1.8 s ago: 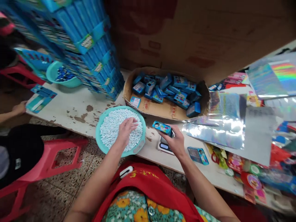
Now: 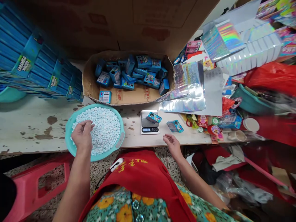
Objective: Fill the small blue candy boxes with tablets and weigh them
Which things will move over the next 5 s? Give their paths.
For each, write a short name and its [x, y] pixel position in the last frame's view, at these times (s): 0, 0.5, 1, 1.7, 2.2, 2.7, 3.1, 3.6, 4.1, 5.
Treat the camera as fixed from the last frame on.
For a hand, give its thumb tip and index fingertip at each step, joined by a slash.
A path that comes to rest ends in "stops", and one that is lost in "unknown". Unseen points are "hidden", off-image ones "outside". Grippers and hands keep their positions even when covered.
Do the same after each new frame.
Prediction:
small blue candy box: [154, 117] [154, 117] [153, 117] [49, 126] stops
small blue candy box: [175, 126] [175, 126] [175, 126] [176, 126] [153, 117] stops
small blue candy box: [150, 78] [150, 78] [150, 78] [150, 78] [150, 78] [150, 78] [146, 79] [150, 92] [111, 125] [94, 131]
left hand: [91, 122]/[90, 121] [97, 119]/[97, 118] [119, 123]/[117, 118] unknown
right hand: [164, 137]/[166, 135] [167, 140]/[168, 139] [151, 120]/[154, 114] [173, 128]/[185, 125] [152, 120]/[155, 115] [150, 82]/[153, 73] [149, 85]/[149, 76] [144, 94]/[150, 88] [103, 132]/[106, 124] [84, 139]/[85, 131]

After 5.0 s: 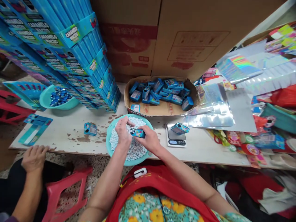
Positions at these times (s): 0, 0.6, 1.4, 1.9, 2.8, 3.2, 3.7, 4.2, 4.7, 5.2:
small blue candy box: [137, 133] [138, 132] [155, 137] [146, 134] [137, 130] [137, 127] [138, 127] [137, 127] [139, 127] [179, 141]
left hand: [127, 117]/[129, 121] [134, 119]/[134, 118] [144, 126]/[142, 123] [131, 121]/[131, 124] [124, 113]/[125, 117] [124, 111]/[124, 115] [125, 111]/[127, 118] [126, 110]/[128, 118] [128, 107]/[127, 112] [138, 128]/[136, 128]
right hand: [136, 136]/[137, 129] [138, 136]/[138, 129] [153, 141]/[156, 134] [143, 138]/[146, 132] [135, 133]/[136, 127] [134, 131]/[135, 124] [135, 129]/[136, 123] [135, 130]/[136, 124] [138, 131]/[141, 123] [179, 143]/[181, 139]

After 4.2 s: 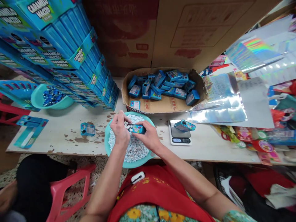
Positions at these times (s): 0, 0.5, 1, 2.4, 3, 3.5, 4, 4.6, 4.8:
small blue candy box: [185, 126] [185, 126] [185, 126] [185, 126] [185, 126] [185, 126] [185, 126] [196, 135] [193, 130]
small blue candy box: [136, 129] [136, 130] [182, 143] [209, 148] [209, 152] [216, 151] [214, 140] stops
left hand: [121, 111]/[126, 120] [123, 108]/[124, 113] [138, 128]/[136, 128] [192, 117]/[195, 118] [196, 124]/[197, 126] [193, 117]/[195, 119] [178, 124]/[179, 124] [186, 120]/[188, 120] [182, 120]/[181, 121]
right hand: [134, 133]/[136, 126] [138, 134]/[141, 124] [186, 146]/[188, 140] [217, 146]/[218, 144] [216, 150]/[217, 148] [224, 148]/[227, 148] [219, 139]/[233, 137] [205, 133]/[209, 130] [199, 129]/[202, 125]

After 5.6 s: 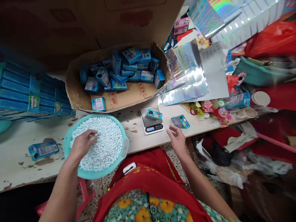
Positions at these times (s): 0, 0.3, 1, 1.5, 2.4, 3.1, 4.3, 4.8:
small blue candy box: [154, 115] [154, 115] [154, 115] [154, 115] [155, 114] hidden [51, 157] [51, 157]
small blue candy box: [180, 121] [180, 121] [180, 121] [180, 121] [180, 121] [160, 114] [154, 114] [155, 110]
left hand: [99, 136]/[98, 133] [100, 139]/[100, 138] [89, 137]/[89, 134] [148, 113]/[151, 115] [153, 119]/[155, 113] unknown
right hand: [168, 130]/[170, 127] [168, 132]/[169, 129] [165, 133]/[166, 130] [172, 130]/[171, 128] [180, 127]/[195, 125] [157, 116]/[162, 109] [160, 125]/[163, 118] [157, 117]/[162, 109]

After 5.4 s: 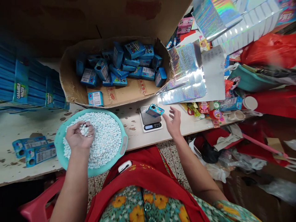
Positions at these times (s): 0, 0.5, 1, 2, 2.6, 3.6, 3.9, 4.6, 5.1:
small blue candy box: [155, 110] [155, 110] [116, 131] [154, 115] [155, 112] [153, 113] stops
small blue candy box: [96, 99] [96, 99] [96, 99] [96, 99] [102, 94] [126, 143] [117, 153] [95, 142] [90, 140]
left hand: [81, 124]/[83, 124] [75, 120]/[80, 123] [58, 123]/[75, 137] [85, 105]/[84, 101] [100, 94]/[95, 93] [68, 148]/[61, 141] [85, 136]/[80, 133] [33, 150]/[44, 147] [20, 143]/[38, 144]
right hand: [163, 115]/[169, 108] [165, 119]/[169, 113] [111, 140]/[113, 130] [150, 119]/[155, 114] [153, 123]/[157, 115] [116, 150]/[124, 137] [106, 163]/[112, 149] [80, 160]/[82, 148] [73, 156]/[73, 146]

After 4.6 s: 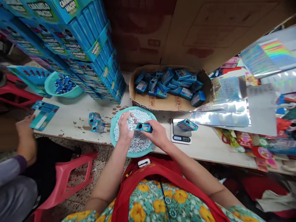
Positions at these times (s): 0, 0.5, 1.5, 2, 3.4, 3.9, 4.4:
left hand: [130, 113]/[130, 115] [127, 107]/[128, 112] [133, 105]/[135, 109] [140, 107]/[140, 110] [133, 111]/[131, 114] [132, 107]/[132, 113] [133, 105]/[134, 111]
right hand: [142, 131]/[144, 125] [137, 128]/[138, 122] [141, 126]/[143, 119] [142, 126]/[143, 119] [142, 130]/[144, 123] [140, 128]/[142, 121] [141, 125]/[143, 119]

